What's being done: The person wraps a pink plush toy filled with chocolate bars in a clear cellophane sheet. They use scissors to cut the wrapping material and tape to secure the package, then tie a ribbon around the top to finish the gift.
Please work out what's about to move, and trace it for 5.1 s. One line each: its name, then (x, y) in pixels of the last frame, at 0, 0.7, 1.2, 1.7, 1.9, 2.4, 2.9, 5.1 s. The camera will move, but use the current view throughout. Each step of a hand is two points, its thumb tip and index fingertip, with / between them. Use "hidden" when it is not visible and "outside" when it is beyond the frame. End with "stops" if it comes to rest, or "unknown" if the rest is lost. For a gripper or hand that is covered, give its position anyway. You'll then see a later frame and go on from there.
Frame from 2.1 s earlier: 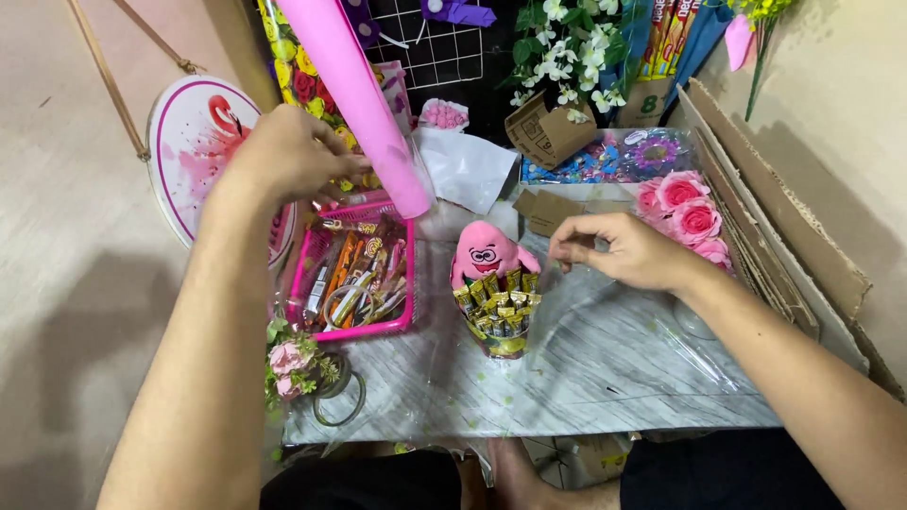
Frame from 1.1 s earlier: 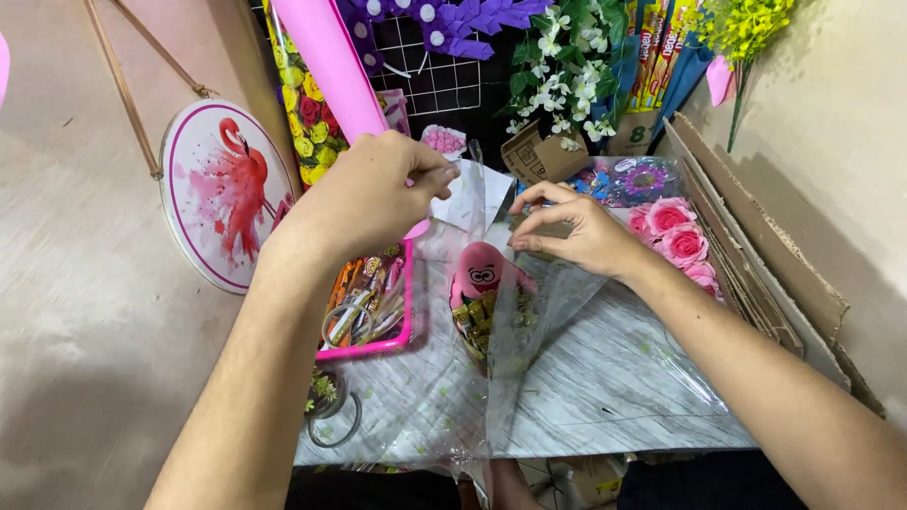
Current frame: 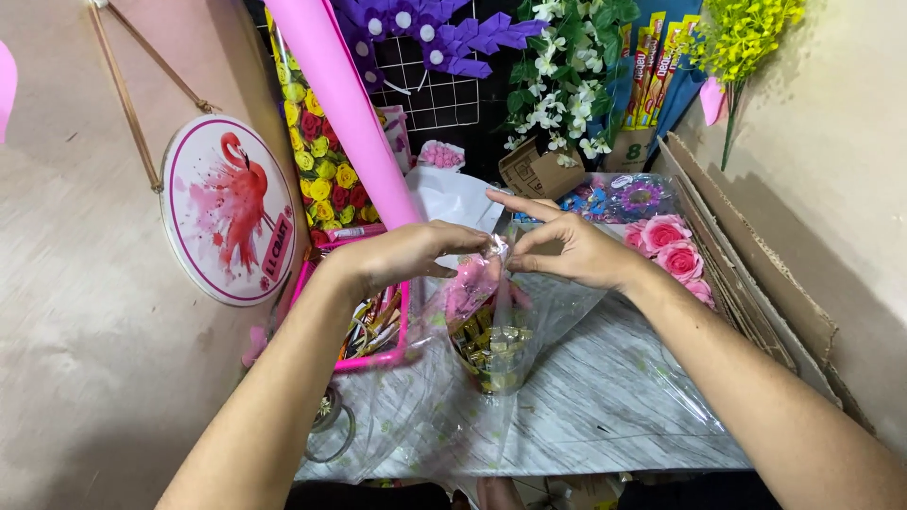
clear cellophane sheet with green dots: (479, 347) (482, 338) (468, 341) (468, 357) (472, 368) (484, 379) (481, 375) (466, 339)
left hand: (475, 244)/(493, 246) (415, 184)/(429, 209) (339, 133)/(342, 139) (302, 184)/(294, 126) (345, 219)/(341, 170) (427, 361)/(425, 335) (467, 344)/(445, 315) (179, 471)/(177, 452)
right hand: (508, 268)/(505, 266) (508, 251)/(510, 253) (562, 280)/(561, 285) (665, 340)/(635, 351) (588, 388)/(594, 387) (534, 321)/(546, 325) (602, 262)/(636, 247) (575, 217)/(569, 211)

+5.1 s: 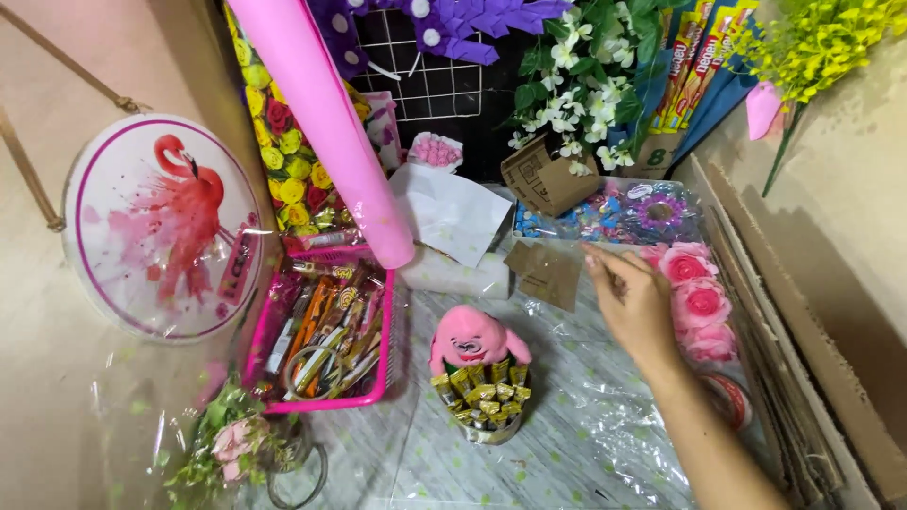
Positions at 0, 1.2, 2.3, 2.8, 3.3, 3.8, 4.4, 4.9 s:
clear cellophane sheet with green dots: (453, 404) (450, 467) (517, 428) (448, 415) stops
pink plush toy in a cup of chocolate bars: (480, 375) (480, 375) (480, 375) (480, 375) (480, 375) (478, 376) (467, 361) (467, 369)
left hand: outside/(129, 489) outside (398, 403)/(405, 394) outside outside (512, 445)/(429, 364) (498, 416)/(419, 352) (502, 434)/(427, 362)
right hand: (593, 263)/(585, 253) (577, 286)/(566, 264) (612, 257)/(644, 229) (601, 394)/(605, 388) (610, 453)/(621, 442) (668, 422)/(724, 412) (740, 452)/(754, 409) (748, 431)/(759, 396)

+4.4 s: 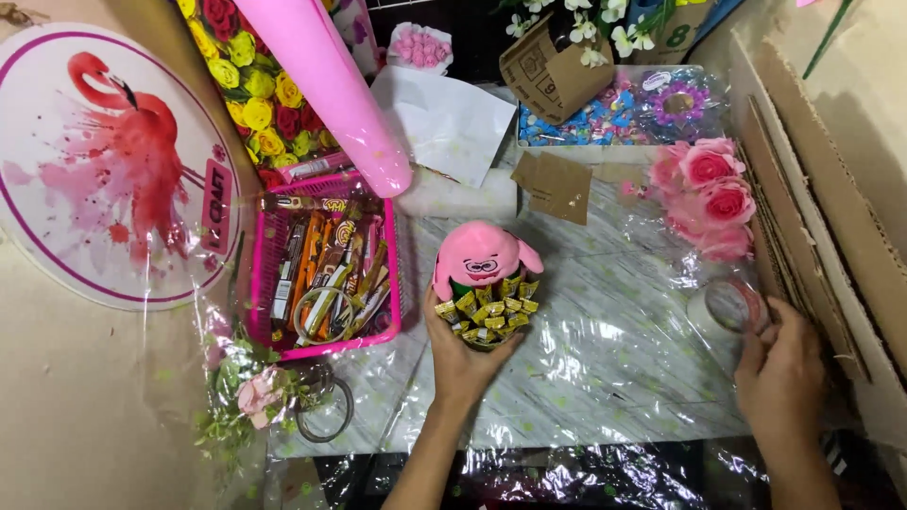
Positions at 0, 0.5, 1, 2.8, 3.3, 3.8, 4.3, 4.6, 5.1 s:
clear cellophane sheet with green dots: (468, 337) (468, 337) (468, 337) (465, 330) (469, 321) (478, 313) (490, 315) (497, 303) (502, 302)
left hand: (522, 337)/(435, 282) (526, 352)/(442, 290) (348, 352)/(310, 324) unknown
right hand: (752, 344)/(771, 304) (768, 328)/(783, 295) (739, 427)/(813, 351) (657, 170)/(700, 141) (642, 173)/(651, 162) (619, 152)/(640, 103) (544, 185)/(544, 173) (545, 187)/(545, 153) (546, 168)/(538, 131)

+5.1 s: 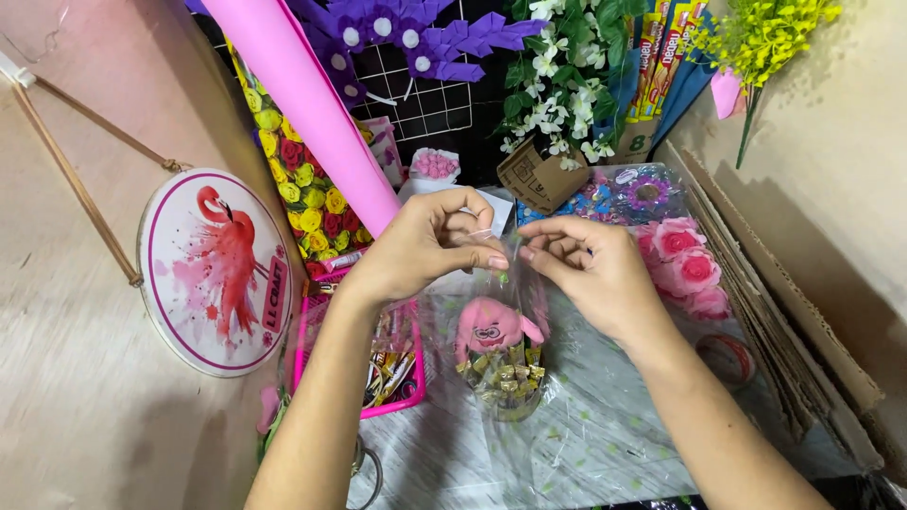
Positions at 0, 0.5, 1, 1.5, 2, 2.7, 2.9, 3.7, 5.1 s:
clear cellophane sheet with green dots: (510, 361) (517, 353) (519, 348) (536, 342) (538, 350) (541, 347) (546, 356) (550, 336) (542, 347)
pink plush toy in a cup of chocolate bars: (500, 357) (500, 357) (500, 357) (500, 357) (496, 359) (510, 354) (503, 377) (518, 367) (514, 367)
left hand: (510, 264)/(501, 237) (523, 252)/(516, 236) (529, 240)/(519, 219) (536, 227)/(538, 221) (541, 235)/(543, 227) (549, 226)/(551, 210) (546, 223)/(547, 206) (525, 245)/(524, 227) (513, 270)/(513, 261)
right hand: (528, 256)/(519, 234) (533, 229)/(526, 218) (533, 217)/(522, 206) (546, 316)/(552, 315) (540, 368)/(546, 379) (546, 367)/(547, 367) (547, 381)/(547, 391) (551, 371)/(572, 379) (521, 280)/(528, 270)

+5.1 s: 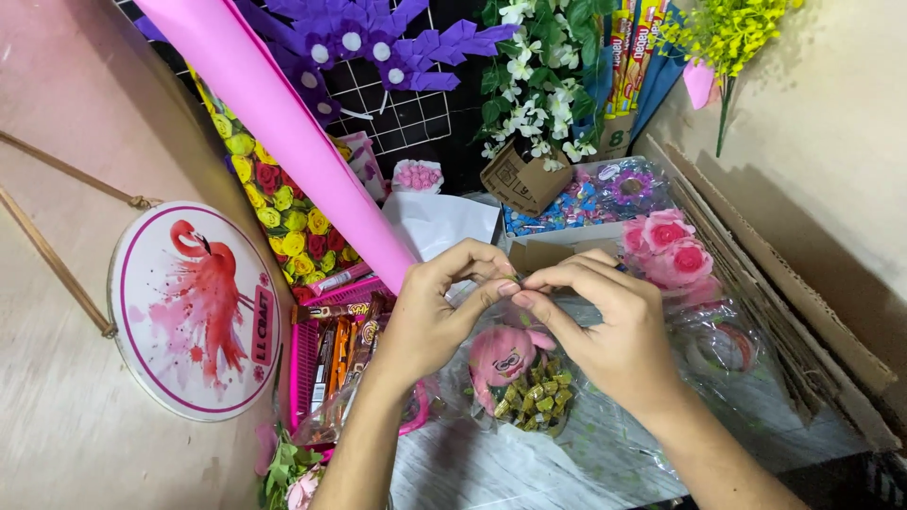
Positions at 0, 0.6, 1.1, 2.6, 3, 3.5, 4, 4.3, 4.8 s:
clear cellophane sheet with green dots: (553, 361) (537, 367) (542, 364) (563, 343) (568, 346) (561, 348) (555, 339) (556, 343) (546, 335)
left hand: (514, 283)/(513, 272) (506, 283)/(462, 289) (511, 287)/(479, 272) (480, 221)/(475, 222) (459, 221)/(453, 223) (400, 230)/(395, 227) (400, 229)/(398, 226) (403, 224)/(401, 227) (424, 219)/(420, 222)
right hand: (524, 293)/(530, 281) (508, 284)/(508, 269) (503, 254)/(501, 240) (686, 347)/(685, 333) (717, 412)/(742, 422) (757, 384)/(718, 380) (788, 342)/(758, 307) (776, 334)/(780, 285) (713, 268)/(724, 238)

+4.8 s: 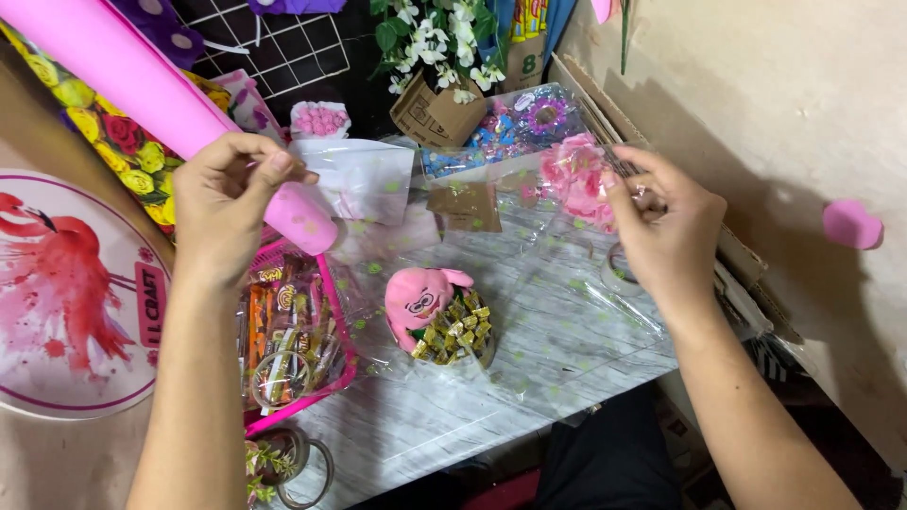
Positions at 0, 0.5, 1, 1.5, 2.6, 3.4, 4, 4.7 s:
clear cellophane sheet with green dots: (446, 269) (425, 277) (413, 284) (427, 285) (428, 280) (429, 270) (419, 272) (411, 280)
left hand: (291, 154)/(287, 158) (343, 152)/(337, 151) (414, 143)/(410, 144) (443, 139)/(443, 137) (387, 125)/(375, 126) (434, 135)/(420, 137) (416, 127)/(404, 131) (419, 136)/(411, 133)
right hand: (608, 179)/(616, 145) (490, 160)/(472, 130) (426, 173)/(411, 153) (447, 153)/(431, 133) (554, 401)/(548, 401) (467, 328)/(457, 320) (559, 317)/(556, 313) (371, 221)/(376, 196)

